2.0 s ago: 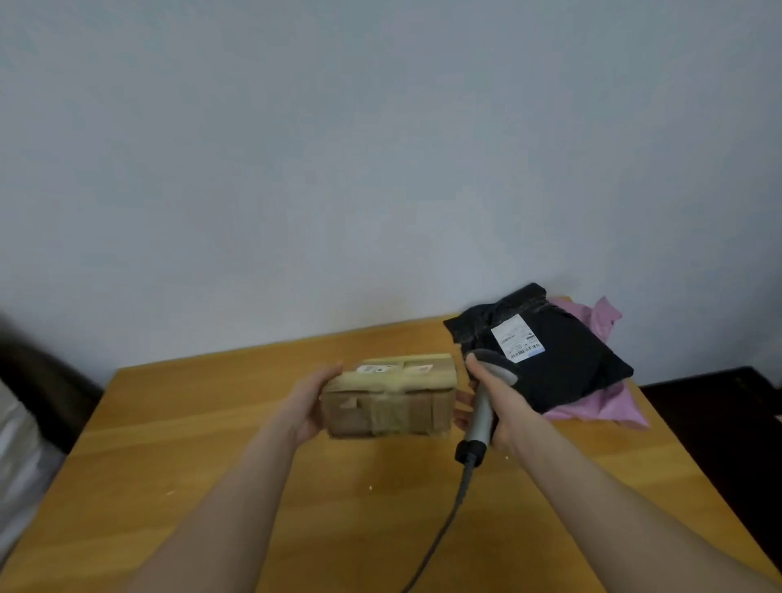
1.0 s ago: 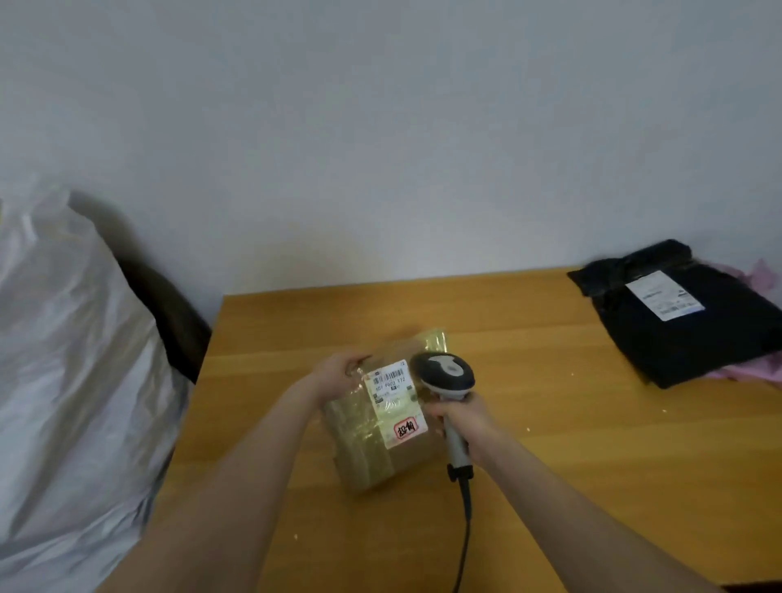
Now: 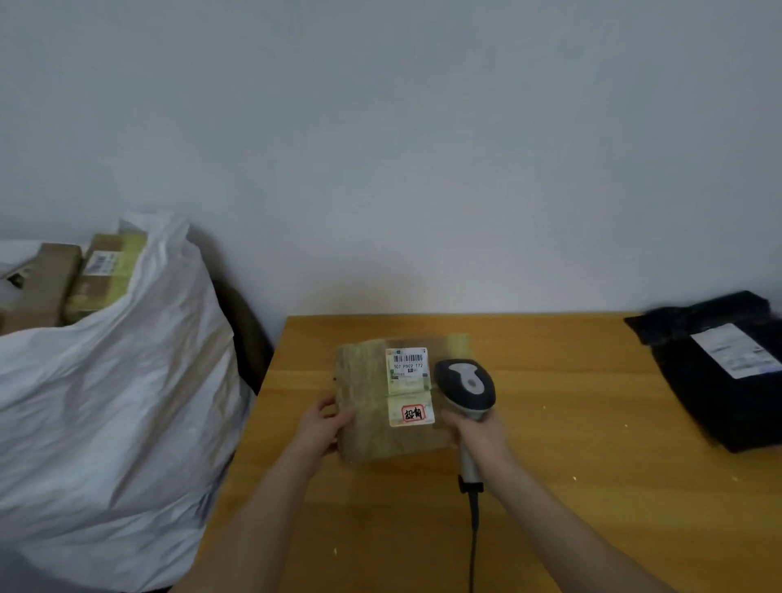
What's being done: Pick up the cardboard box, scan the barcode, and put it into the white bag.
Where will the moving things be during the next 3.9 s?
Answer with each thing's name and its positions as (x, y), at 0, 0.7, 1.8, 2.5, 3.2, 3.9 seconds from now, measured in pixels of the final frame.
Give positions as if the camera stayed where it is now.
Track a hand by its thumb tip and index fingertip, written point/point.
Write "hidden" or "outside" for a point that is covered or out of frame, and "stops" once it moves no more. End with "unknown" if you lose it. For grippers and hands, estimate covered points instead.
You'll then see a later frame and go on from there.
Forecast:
taped cardboard box with red-stamped label: (401, 397) (398, 396) outside outside outside outside
gray handheld barcode scanner: (467, 413) (451, 422) (109, 264) (36, 272) outside outside
left hand: (356, 409)/(342, 400) (349, 407)/(335, 393) outside outside outside outside
right hand: (440, 421)/(446, 413) (426, 424)/(423, 437) (47, 264)/(80, 262) outside/(37, 263) outside outside

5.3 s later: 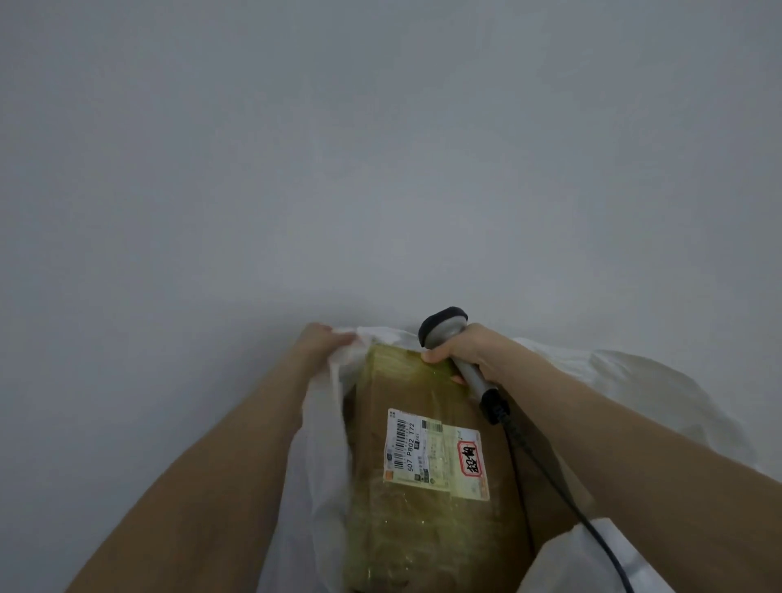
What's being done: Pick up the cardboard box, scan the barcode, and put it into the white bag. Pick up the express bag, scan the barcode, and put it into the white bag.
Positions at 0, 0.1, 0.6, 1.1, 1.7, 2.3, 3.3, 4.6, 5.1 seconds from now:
taped cardboard box with red-stamped label: (434, 471) (424, 473) (420, 457) (400, 441) (432, 494) stops
gray handheld barcode scanner: (459, 355) (458, 355) (477, 349) (386, 513) (651, 486) outside (640, 297) outside outside
large white woven bag: (489, 514) (481, 512) (461, 556) (439, 576) outside (446, 545) (416, 476) (451, 520) (451, 520)
left hand: (356, 342)/(346, 348) (332, 297)/(332, 294) (355, 422)/(323, 445) (253, 477)/(239, 465) (335, 479)/(308, 417) (664, 480)/(619, 466) (428, 281)/(415, 282) outside/(781, 329) outside
right hand: (416, 357)/(444, 344) (414, 356)/(442, 347) (439, 349)/(453, 340) (328, 545)/(346, 508) (587, 506)/(591, 474) outside (614, 315)/(619, 304) outside outside

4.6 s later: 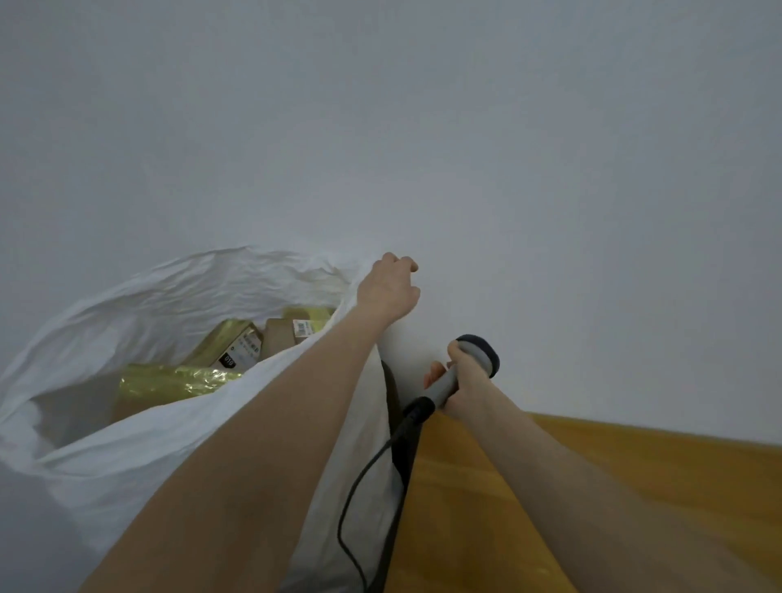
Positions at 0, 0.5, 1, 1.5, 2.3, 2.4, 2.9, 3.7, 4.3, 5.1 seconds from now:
gray handheld barcode scanner: (457, 373) outside outside outside outside outside outside outside outside outside
black express bag: hidden outside outside outside outside outside outside outside outside (766, 515)
left hand: (412, 283)/(411, 262) (443, 454)/(444, 427) outside/(683, 550) outside outside outside outside (749, 526)/(730, 526) (761, 514)/(743, 503) (738, 531)/(716, 519)
right hand: (441, 342)/(436, 363) (438, 545)/(434, 575) outside outside outside outside outside outside outside outside

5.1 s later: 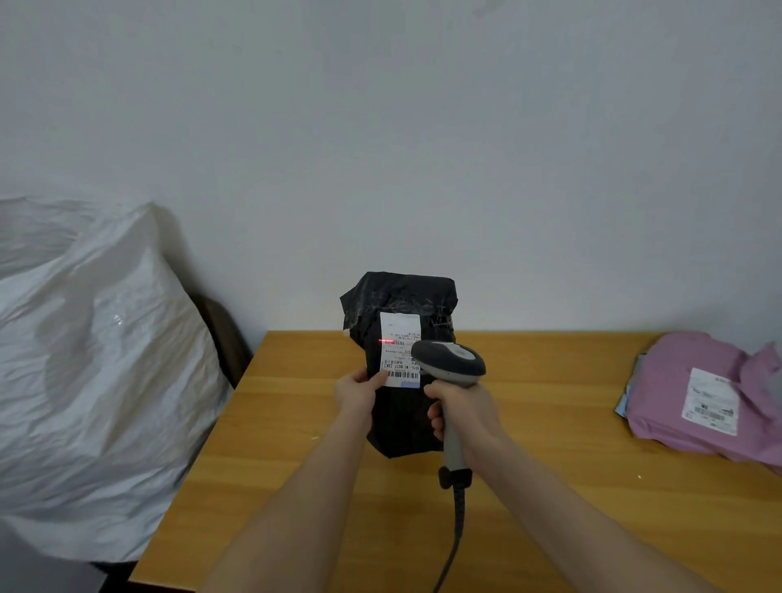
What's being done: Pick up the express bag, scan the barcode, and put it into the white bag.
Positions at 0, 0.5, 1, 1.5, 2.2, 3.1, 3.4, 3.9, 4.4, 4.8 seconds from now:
gray handheld barcode scanner: (451, 394) (430, 391) (268, 266) (88, 207) (188, 271) (628, 406) (745, 453) (766, 448) (700, 426) (601, 410)
black express bag: (403, 361) (385, 358) (225, 239) outside (47, 256) stops
pink express bag: (706, 399) (706, 399) (706, 399) (706, 399) (706, 399) (706, 399) (706, 399) (690, 410) (599, 390) (517, 388)
left hand: (384, 373)/(379, 369) (366, 373)/(362, 369) (175, 255)/(173, 251) outside (67, 205)/(62, 189) (542, 351)/(541, 335) (634, 400)/(616, 378) (673, 411)/(630, 392) (568, 386)/(566, 387) (485, 376)/(489, 368)
right hand: (424, 395)/(426, 404) (400, 392)/(401, 399) (237, 260)/(240, 270) (60, 203)/(66, 208) (171, 259)/(173, 267) (609, 388)/(607, 392) (720, 431)/(717, 436) (739, 433)/(738, 437) (676, 418)/(678, 421) (575, 398)/(582, 406)

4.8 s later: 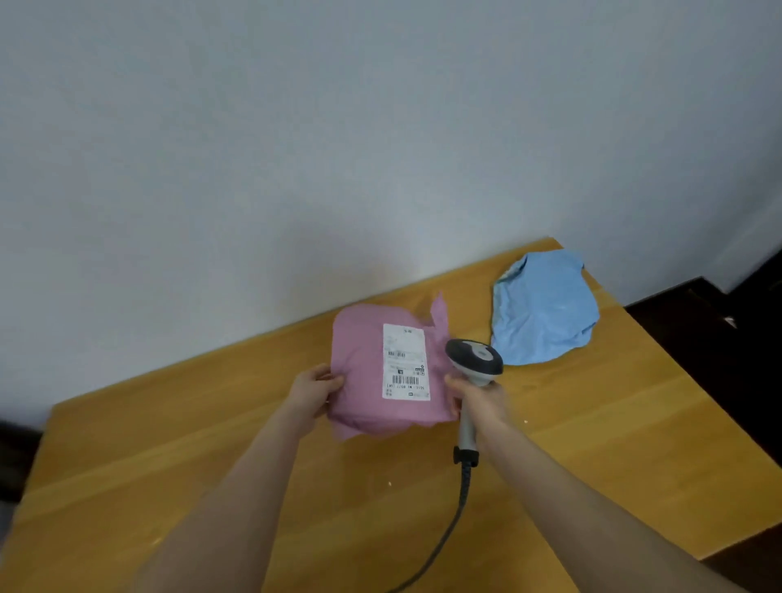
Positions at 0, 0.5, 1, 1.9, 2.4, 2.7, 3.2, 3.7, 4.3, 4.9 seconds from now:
gray handheld barcode scanner: (472, 386) (389, 387) (349, 368) (329, 361) (308, 387) (254, 461) (247, 476) (230, 481) outside outside
pink express bag: (391, 369) (285, 404) (219, 420) (194, 396) (170, 391) (163, 396) (151, 405) (119, 415) outside outside
left hand: (344, 383)/(346, 371) (234, 386)/(204, 342) (160, 373)/(83, 315) (154, 414)/(148, 384) (128, 403)/(124, 400) (123, 415)/(116, 409) (111, 424)/(104, 420) (70, 437)/(62, 434) outside outside
right hand: (444, 381)/(453, 388) (360, 396)/(366, 393) (314, 386)/(319, 381) (294, 369)/(301, 367) (271, 387)/(277, 395) (214, 474)/(217, 486) (211, 496)/(213, 508) (186, 504)/(189, 510) outside outside

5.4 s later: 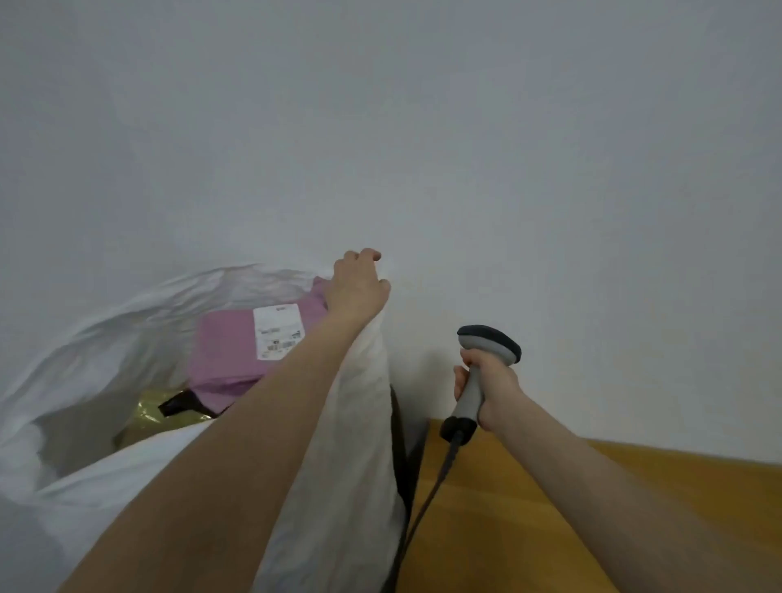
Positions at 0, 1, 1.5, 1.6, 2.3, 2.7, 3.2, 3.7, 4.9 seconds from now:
gray handheld barcode scanner: (480, 370) outside outside outside outside outside outside outside outside
light blue express bag: outside outside outside outside outside outside (738, 518) (702, 513) (627, 504)
left hand: (379, 279)/(373, 253) outside outside outside outside outside (705, 461)/(661, 466) (673, 491)/(637, 474) (618, 498)/(579, 481)
right hand: (457, 358)/(458, 362) outside outside outside outside outside outside outside outside

